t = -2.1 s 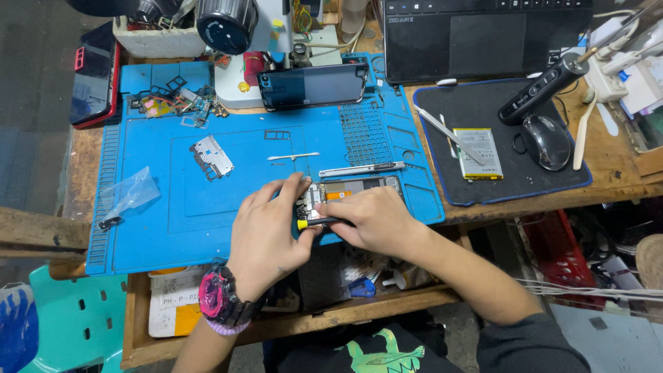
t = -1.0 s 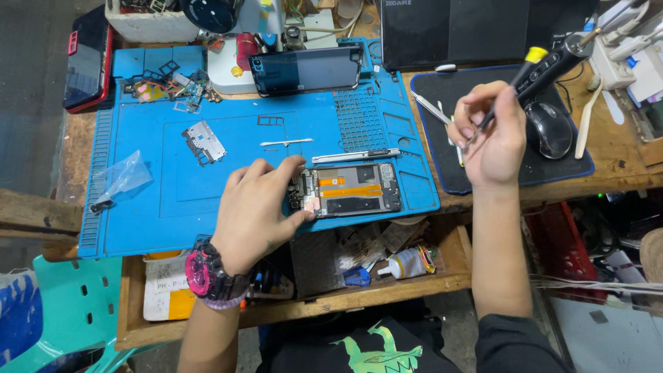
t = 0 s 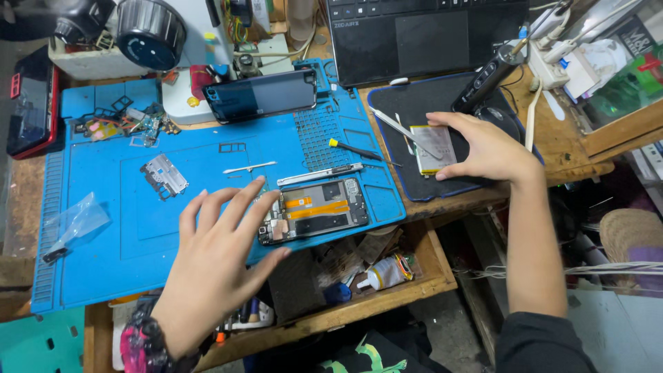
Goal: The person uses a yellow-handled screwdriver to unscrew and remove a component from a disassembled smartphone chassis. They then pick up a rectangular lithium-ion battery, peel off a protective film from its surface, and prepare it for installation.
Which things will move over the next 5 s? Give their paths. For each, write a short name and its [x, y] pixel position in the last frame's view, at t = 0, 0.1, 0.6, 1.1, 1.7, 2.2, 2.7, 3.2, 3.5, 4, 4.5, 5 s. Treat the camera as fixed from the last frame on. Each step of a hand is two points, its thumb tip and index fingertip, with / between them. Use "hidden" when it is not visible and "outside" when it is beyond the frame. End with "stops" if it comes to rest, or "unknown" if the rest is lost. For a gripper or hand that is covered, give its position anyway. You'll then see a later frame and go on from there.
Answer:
white phone battery with yellow edges: [434, 149] [439, 154] [481, 146] [474, 130] [294, 192] [330, 252] [328, 233] [362, 257] [361, 258] [343, 255] [345, 261] [352, 262]
left hand: [282, 252]/[271, 194] [286, 258]/[279, 195] [262, 267]/[256, 189] [306, 246]/[309, 199] [310, 191]/[297, 171] [343, 237]/[337, 212] [340, 245]/[339, 214] [349, 294]/[371, 262] [343, 336]/[381, 309] [367, 340]/[363, 338] [373, 335]/[357, 327] [372, 328]/[357, 334]
right hand: [439, 181]/[428, 117] [442, 184]/[431, 118] [484, 143]/[480, 93] [491, 110]/[499, 54] [356, 136]/[313, 147] [398, 213]/[394, 182] [379, 221]/[379, 187] [398, 259]/[407, 229] [406, 294]/[414, 283] [423, 306]/[421, 295] [417, 325]/[419, 316] [407, 340]/[433, 291]

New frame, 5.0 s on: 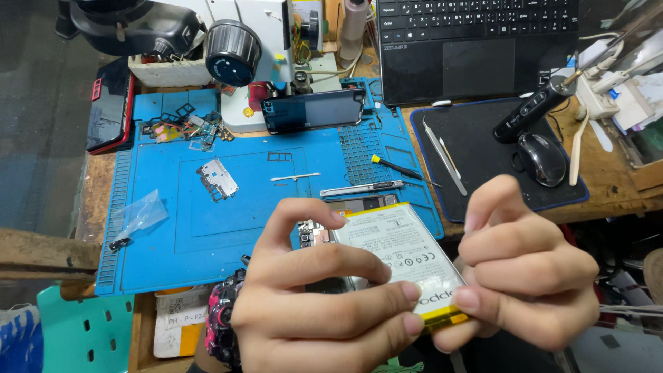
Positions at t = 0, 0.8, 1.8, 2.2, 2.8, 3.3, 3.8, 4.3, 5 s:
white phone battery with yellow edges: [402, 263] [409, 287] [408, 280] [417, 289] [434, 280] [427, 280] [426, 285] [437, 295] [429, 305]
left hand: [416, 325]/[404, 328] [418, 337]/[417, 343] [424, 336]/[406, 318] [418, 342]/[423, 329] [394, 287]/[399, 267] [414, 293]/[406, 275] [421, 298]/[403, 284] [429, 313]/[409, 281] [418, 323]/[410, 300]
right hand: [446, 344]/[472, 301] outside/[493, 320] [465, 350]/[474, 334] [474, 323]/[467, 305] [464, 291]/[447, 259] [452, 277]/[452, 253] [454, 281]/[453, 263] [473, 306]/[479, 286] [471, 344]/[466, 293]

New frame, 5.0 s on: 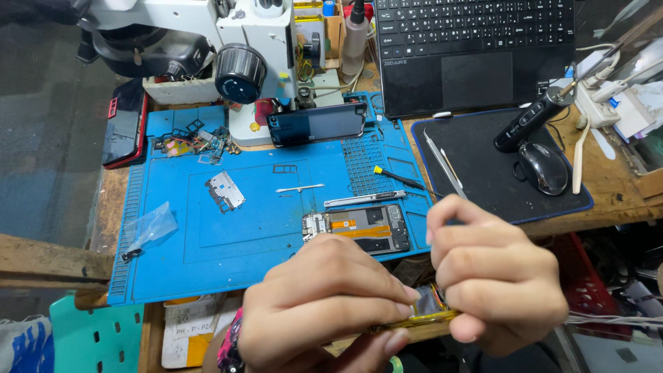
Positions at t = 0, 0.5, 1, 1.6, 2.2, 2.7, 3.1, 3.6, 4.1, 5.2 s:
white phone battery with yellow edges: [423, 311] [427, 321] [502, 306] [465, 260] [414, 230] [439, 258] [435, 232] [462, 290] [442, 280] [395, 217]
left hand: [411, 329]/[402, 305] [432, 340]/[437, 303] [413, 308]/[401, 286] [393, 296]/[385, 282] [395, 279]/[380, 243] [371, 266]/[374, 261] [382, 269]/[377, 256] [392, 295]/[432, 254] [395, 300]/[423, 263] [375, 232]/[358, 212]
right hand: [463, 349]/[462, 299] [485, 355]/[441, 284] [441, 334]/[431, 298] [421, 321]/[400, 281] [441, 245]/[438, 223] [413, 265]/[430, 255] [420, 285]/[429, 252] [476, 272]/[482, 257] [436, 282]/[440, 240] [385, 265]/[414, 140]

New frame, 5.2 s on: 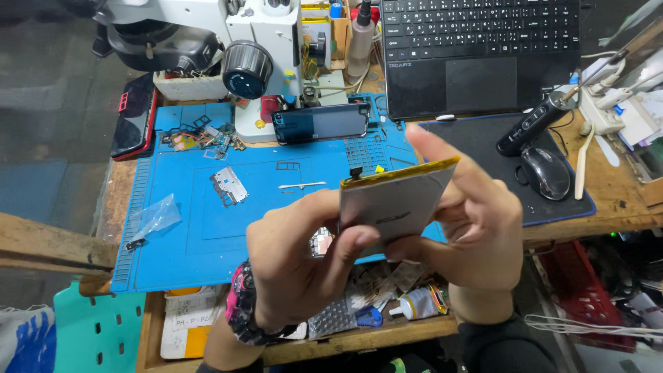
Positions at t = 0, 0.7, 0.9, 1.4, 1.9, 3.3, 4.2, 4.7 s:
white phone battery with yellow edges: [394, 209] [404, 187] [401, 191] [404, 231] [404, 234] [425, 228] [440, 213] [442, 218]
left hand: [374, 223]/[357, 203] [369, 233]/[366, 170] [376, 239]/[367, 172] [381, 286]/[380, 208] [379, 290]/[384, 221] [372, 289]/[394, 223] [385, 265]/[394, 217] [382, 273]/[393, 222]
right hand: [383, 257]/[415, 135] [440, 227]/[440, 145] [430, 228]/[426, 147] [459, 269]/[413, 176] [439, 275]/[412, 175] [476, 244]/[455, 178] [480, 236]/[480, 175] [484, 243]/[489, 174]

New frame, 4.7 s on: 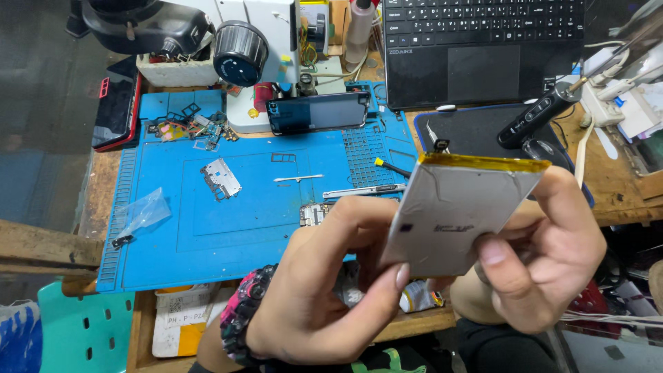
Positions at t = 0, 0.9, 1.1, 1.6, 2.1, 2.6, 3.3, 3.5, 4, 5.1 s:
white phone battery with yellow edges: [458, 218] [465, 224] [467, 231] [474, 242] [467, 246] [461, 234] [448, 237] [439, 251] [446, 244] [427, 251]
left hand: [393, 276]/[407, 223] [396, 286]/[410, 234] [407, 289]/[417, 236] [414, 296]/[418, 247] [421, 292]/[418, 247] [408, 287]/[410, 227] [408, 296]/[418, 227] [410, 289]/[414, 227] [402, 302]/[425, 239] [388, 286]/[401, 214]
right hand: [499, 244]/[507, 170] [502, 249]/[515, 188] [497, 251]/[519, 192] [500, 270]/[541, 210] [490, 270]/[534, 215] [498, 262]/[523, 198] [493, 255]/[506, 180] [477, 263]/[483, 198] [492, 260]/[477, 188] [482, 246]/[454, 174]

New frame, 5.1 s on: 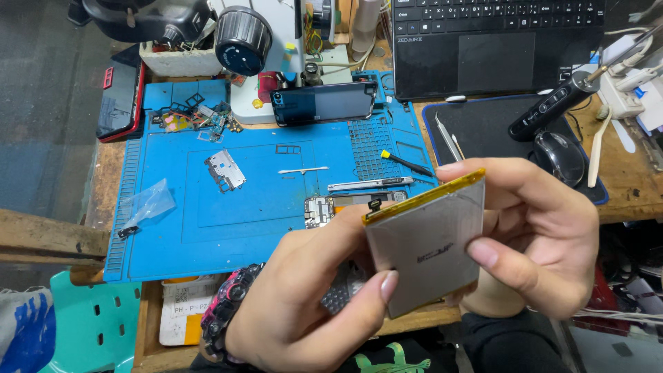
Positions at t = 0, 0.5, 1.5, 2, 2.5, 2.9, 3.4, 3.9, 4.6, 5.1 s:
white phone battery with yellow edges: [430, 247] [458, 219] [437, 220] [419, 232] [391, 248] [393, 262] [389, 263] [396, 273] [397, 269] [396, 265]
left hand: [388, 282]/[403, 208] [391, 224]/[395, 197] [401, 262]/[412, 237] [391, 268]/[398, 258] [355, 276]/[368, 258] [372, 311]/[370, 290] [373, 298]/[359, 290] [371, 294]/[362, 288] [368, 297]/[362, 288] [370, 291]/[356, 284]
right hand: [487, 242]/[460, 166] [454, 212]/[483, 171] [477, 250]/[499, 247] [457, 237]/[456, 220] [424, 255]/[403, 249] [417, 264]/[411, 258] [414, 259]/[399, 257] [424, 267]/[402, 259] [429, 255]/[398, 252] [430, 255]/[404, 245]

